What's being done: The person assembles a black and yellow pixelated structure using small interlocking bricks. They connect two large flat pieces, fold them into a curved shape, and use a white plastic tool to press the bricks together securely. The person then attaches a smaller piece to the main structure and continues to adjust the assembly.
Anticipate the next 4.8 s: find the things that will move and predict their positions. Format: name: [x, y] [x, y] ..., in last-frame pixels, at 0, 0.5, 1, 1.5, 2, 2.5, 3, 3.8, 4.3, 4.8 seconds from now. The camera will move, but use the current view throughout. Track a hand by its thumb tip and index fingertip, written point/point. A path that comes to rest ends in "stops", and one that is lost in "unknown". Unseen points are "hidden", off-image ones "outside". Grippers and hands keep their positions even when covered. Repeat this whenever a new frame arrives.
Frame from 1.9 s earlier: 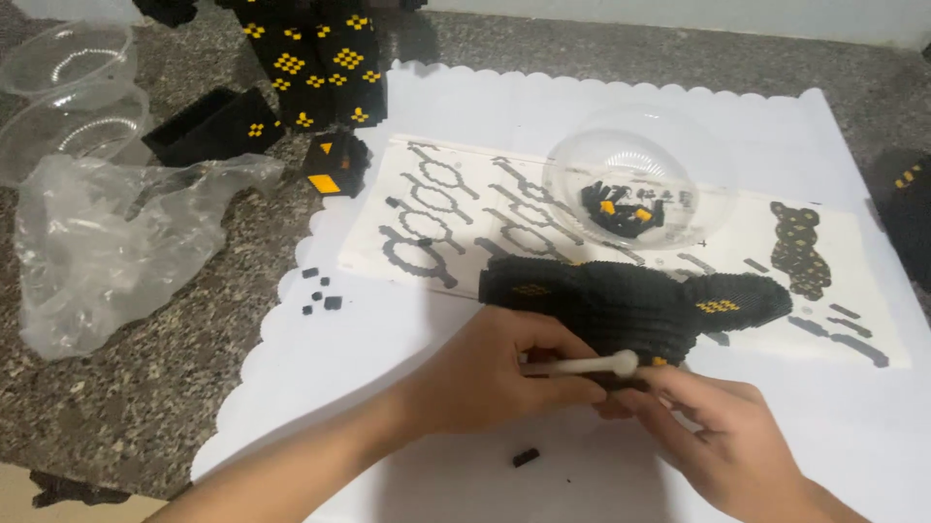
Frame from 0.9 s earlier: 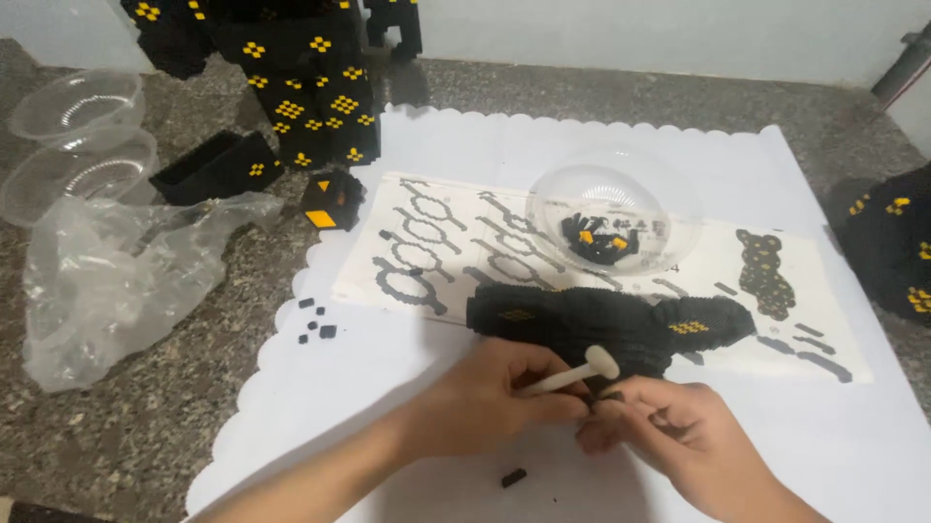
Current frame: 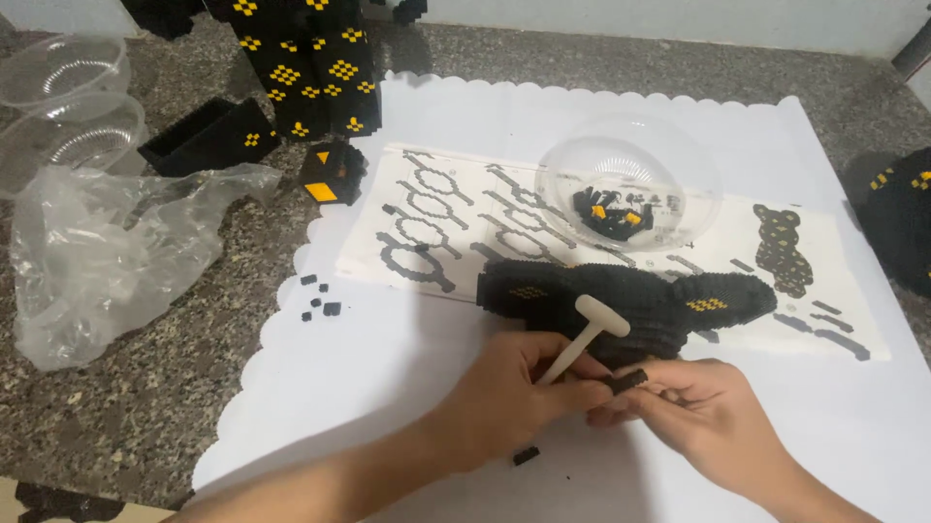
small white plastic mallet: [573, 350] [565, 372] [553, 370] [538, 358] [559, 375] [562, 372] [443, 350] stops
black brick strip subassembly: [626, 382] [589, 401] [558, 398] [554, 394] [558, 396] [558, 398] [565, 398] [610, 377] [608, 380] [612, 385]
left hand: [603, 391]/[607, 386] [567, 403]/[554, 394] [542, 391]/[543, 386] [522, 366]/[517, 365] [552, 371]/[536, 363] [553, 358]/[537, 357] [521, 324]/[507, 327] [599, 368]/[598, 337] [607, 361]/[617, 333] [611, 363]/[625, 339]
right hand: [622, 396]/[597, 406] [605, 413]/[596, 392] [596, 422]/[594, 420] [585, 495]/[543, 466] [604, 407]/[594, 396] [600, 414]/[582, 396] [598, 420]/[586, 396] [619, 406]/[631, 372] [619, 394]/[623, 368] [617, 401]/[636, 375]

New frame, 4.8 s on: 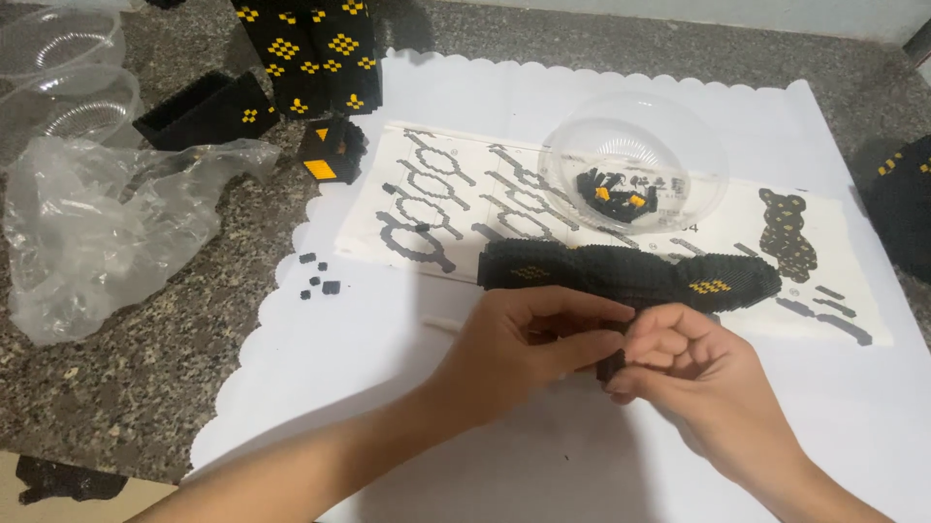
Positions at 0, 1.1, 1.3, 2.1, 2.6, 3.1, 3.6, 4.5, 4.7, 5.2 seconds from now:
left hand: [611, 341]/[625, 318] [612, 344]/[619, 320] [605, 340]/[616, 319] [612, 346]/[621, 320] [609, 347]/[618, 321] [607, 346]/[619, 326] [610, 347]/[621, 328] [614, 360]/[625, 352] [631, 381]/[629, 358] [623, 378]/[625, 351]
right hand: [616, 381]/[635, 355] [621, 382]/[640, 354] [619, 378]/[639, 353] [614, 381]/[635, 342] [613, 383]/[631, 339] [614, 381]/[632, 341] [614, 385]/[631, 343] [609, 399]/[630, 355] [614, 392]/[637, 358] [611, 401]/[658, 379]

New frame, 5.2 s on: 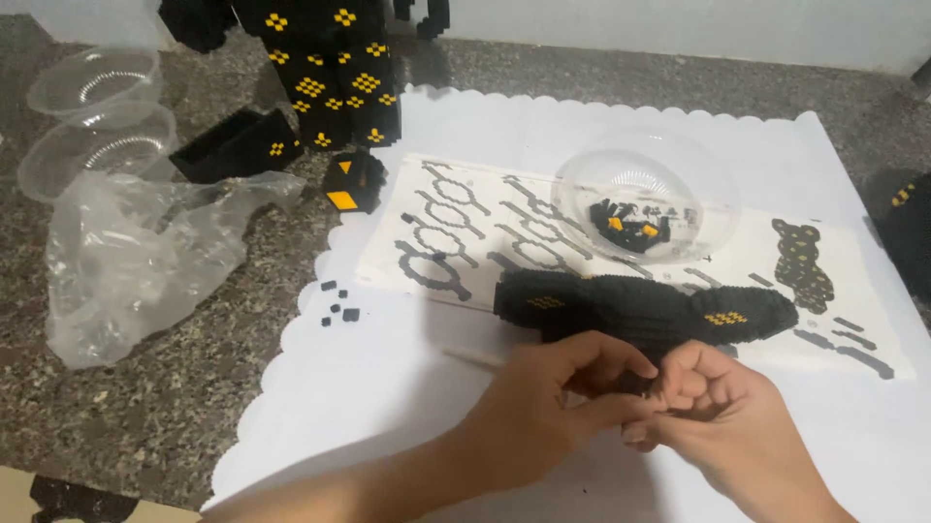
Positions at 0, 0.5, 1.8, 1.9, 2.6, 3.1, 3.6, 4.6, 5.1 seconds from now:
small white plastic mallet: [477, 359] [477, 359] [580, 394] [585, 390] [603, 393] [605, 397] [598, 409] [640, 410] [617, 409]
black brick strip subassembly: [644, 395] [639, 392] [587, 426] [583, 421] [591, 413] [590, 416] [598, 417] [609, 416] [597, 420]
left hand: [641, 407]/[642, 380] [635, 404]/[641, 382] [568, 397]/[559, 397] [572, 394]/[555, 407] [590, 399]/[579, 407] [579, 408]/[594, 386] [578, 417]/[584, 402] [611, 417]/[618, 396] [587, 417]/[596, 393]
right hand: [628, 429]/[676, 407] [626, 426]/[660, 408] [620, 428]/[600, 410] [617, 429]/[597, 412] [619, 429]/[612, 400] [619, 434]/[610, 400] [618, 432]/[608, 402] [621, 423]/[618, 397] [628, 431]/[611, 401]

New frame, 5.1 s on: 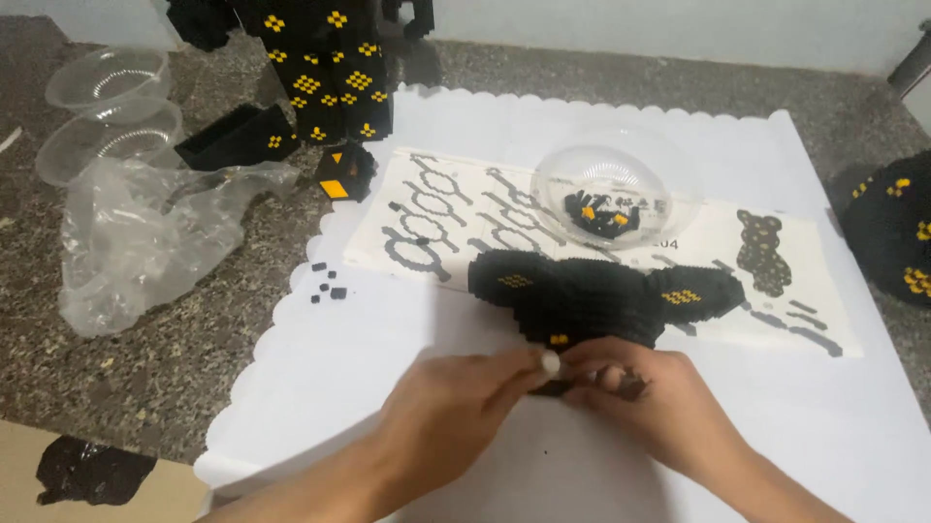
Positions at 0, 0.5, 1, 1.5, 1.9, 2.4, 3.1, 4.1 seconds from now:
small white plastic mallet: [550, 362] [541, 361] [558, 348] [550, 365] [542, 370] [525, 347] [428, 342] [428, 342]
black brick strip subassembly: [553, 388] [548, 383] [548, 386] [549, 386] [550, 389] [548, 388] [680, 270] [532, 156]
black and yellow brick head section with ears: [599, 299] [599, 299] [599, 299] [599, 299] [599, 299] [599, 299] [599, 299] [553, 302]
left hand: [532, 375]/[544, 357] [524, 373]/[524, 371] [530, 363]/[550, 336] [533, 376]/[544, 359] [523, 383]/[538, 359] [506, 356]/[505, 344] [667, 306]/[688, 291] [533, 168]/[540, 147]
right hand: [580, 397]/[566, 371] [574, 390]/[565, 368] [579, 395]/[565, 366] [574, 390]/[565, 372] [576, 396]/[567, 371] [574, 406]/[567, 370] [697, 325]/[701, 270] [645, 306]/[648, 277]

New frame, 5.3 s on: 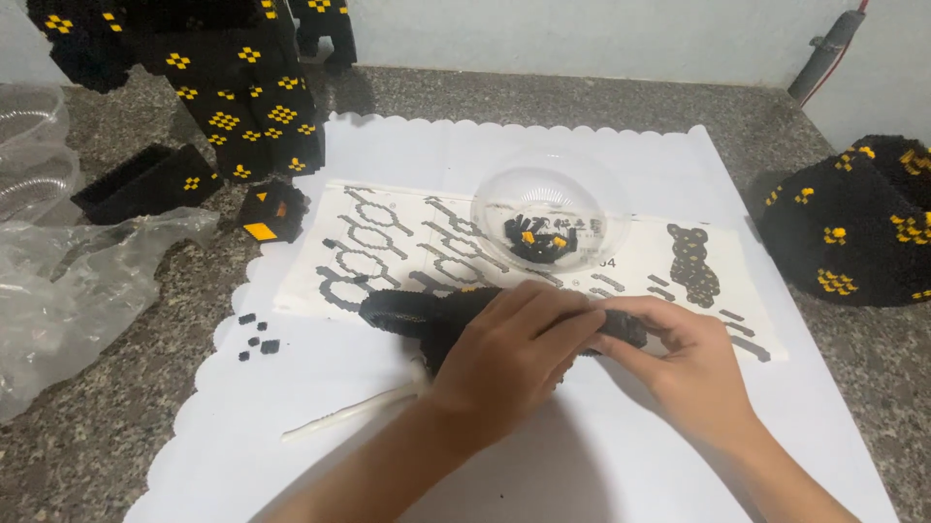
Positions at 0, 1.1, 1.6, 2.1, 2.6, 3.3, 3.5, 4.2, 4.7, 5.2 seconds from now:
black and yellow brick head section with ears: [473, 317] [458, 321] [461, 323] [463, 328] [447, 328] [435, 327] stops
left hand: [582, 326]/[599, 318] [580, 336]/[589, 312] [560, 323]/[585, 309] [574, 327]/[587, 310] [575, 328]/[578, 305] [572, 327]/[570, 309] [570, 325]/[567, 311] stops

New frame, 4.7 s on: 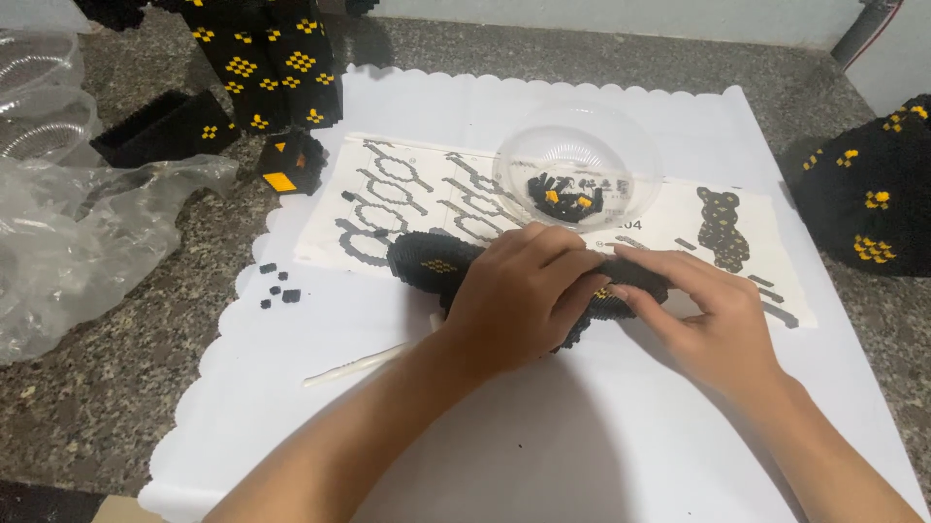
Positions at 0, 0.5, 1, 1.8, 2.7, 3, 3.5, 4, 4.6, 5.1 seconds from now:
black and yellow brick head section with ears: [463, 267] [461, 268] [531, 282] [549, 247] [533, 217] [540, 219] [539, 216] [532, 214] [527, 216] [527, 222]
left hand: [596, 277]/[599, 261] [594, 279]/[603, 263] [469, 163]/[472, 169] [478, 215]/[469, 195] [435, 154]/[433, 165] [436, 140]/[448, 160] [439, 129]/[456, 159] [442, 123]/[456, 153] [428, 126]/[443, 139] [434, 131]/[447, 151]
right hand: [622, 291]/[622, 254] [607, 301]/[605, 261] [614, 279]/[601, 260] [637, 249]/[626, 246] [625, 281]/[650, 189] [630, 278]/[662, 176] [620, 275]/[654, 168] [633, 279]/[669, 177] [624, 281]/[651, 225] [629, 282]/[653, 226]

